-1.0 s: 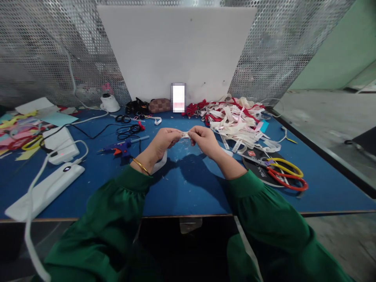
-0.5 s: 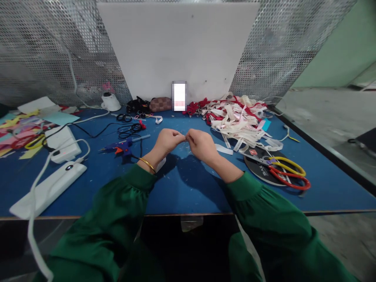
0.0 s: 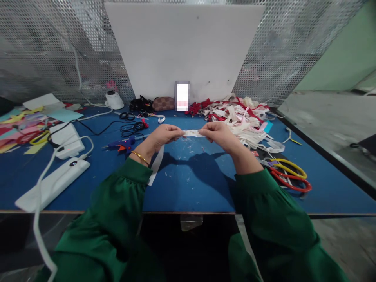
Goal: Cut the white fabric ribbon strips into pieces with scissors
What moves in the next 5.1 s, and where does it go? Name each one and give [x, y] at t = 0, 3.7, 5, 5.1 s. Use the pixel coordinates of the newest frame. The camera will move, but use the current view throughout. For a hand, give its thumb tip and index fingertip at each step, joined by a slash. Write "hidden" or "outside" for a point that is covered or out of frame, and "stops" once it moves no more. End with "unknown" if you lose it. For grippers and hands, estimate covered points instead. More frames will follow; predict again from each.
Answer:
white fabric ribbon strip: [190, 133] [187, 143] [192, 132] [193, 131]
right hand: [198, 131]/[204, 136] [205, 126]/[202, 127] [197, 131]/[196, 131] [198, 128]/[197, 130]

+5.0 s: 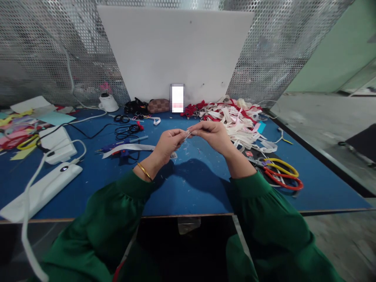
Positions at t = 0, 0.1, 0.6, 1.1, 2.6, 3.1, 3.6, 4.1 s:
white fabric ribbon strip: [187, 134] [188, 133] [189, 132] [190, 133] [190, 132] [191, 129] stops
right hand: [192, 132]/[191, 133] [193, 130]/[192, 132] [194, 128]/[195, 129] [194, 129]/[196, 121] [190, 130]/[191, 130] [201, 124]/[202, 125] stops

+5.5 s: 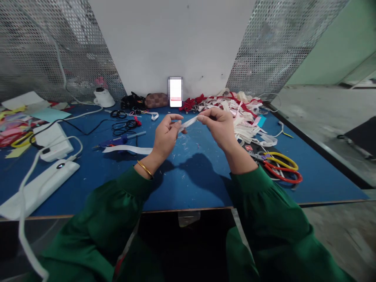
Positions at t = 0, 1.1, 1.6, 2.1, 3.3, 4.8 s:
left hand: [182, 120]/[185, 121] [188, 124]/[186, 127] [188, 125]/[190, 125] [184, 121]/[186, 122] [187, 125]/[187, 128] [181, 126]/[184, 127]
right hand: [198, 118]/[198, 120] [188, 127]/[191, 129] [190, 122]/[191, 125] [194, 119]/[194, 121] [197, 116]/[199, 119] [199, 115]/[200, 118]

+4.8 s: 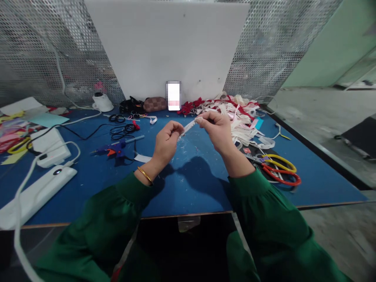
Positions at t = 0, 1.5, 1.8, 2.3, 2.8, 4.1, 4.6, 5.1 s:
right hand: [197, 120]/[198, 122] [185, 130]/[187, 132] [185, 128]/[187, 130] [183, 130]/[184, 132] [186, 127]/[186, 128] [197, 120]/[197, 122] [195, 119]/[196, 122] [186, 128]/[186, 129]

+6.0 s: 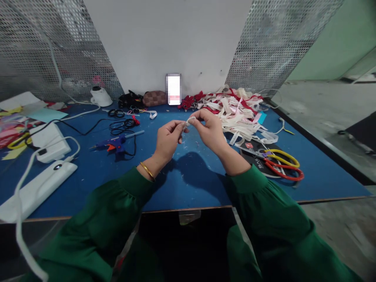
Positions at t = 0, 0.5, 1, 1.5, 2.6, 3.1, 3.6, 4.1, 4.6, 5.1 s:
right hand: [191, 119]/[192, 123] [196, 115]/[196, 118] [195, 114]/[196, 118] [194, 114]/[196, 117] [188, 120]/[191, 123] [190, 120]/[189, 123] [197, 115]/[194, 116] [196, 115]/[194, 117] [185, 124]/[184, 127] [188, 121]/[184, 119]

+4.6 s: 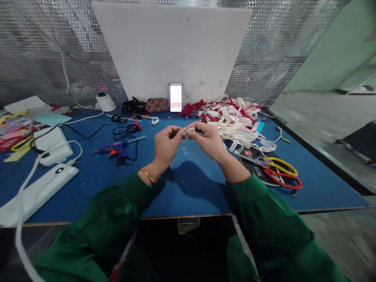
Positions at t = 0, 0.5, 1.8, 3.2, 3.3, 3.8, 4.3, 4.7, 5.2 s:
white fabric ribbon strip: [187, 131] [190, 129] [191, 127] [190, 129] [191, 129] [194, 127] [194, 128] [189, 131] [190, 130]
right hand: [187, 131]/[186, 134] [190, 129]/[186, 126] [197, 122]/[197, 124] [191, 128]/[191, 131] [192, 127]/[192, 129] [196, 124]/[196, 126] [197, 123]/[197, 125] [188, 128]/[191, 131] [191, 128]/[191, 128]

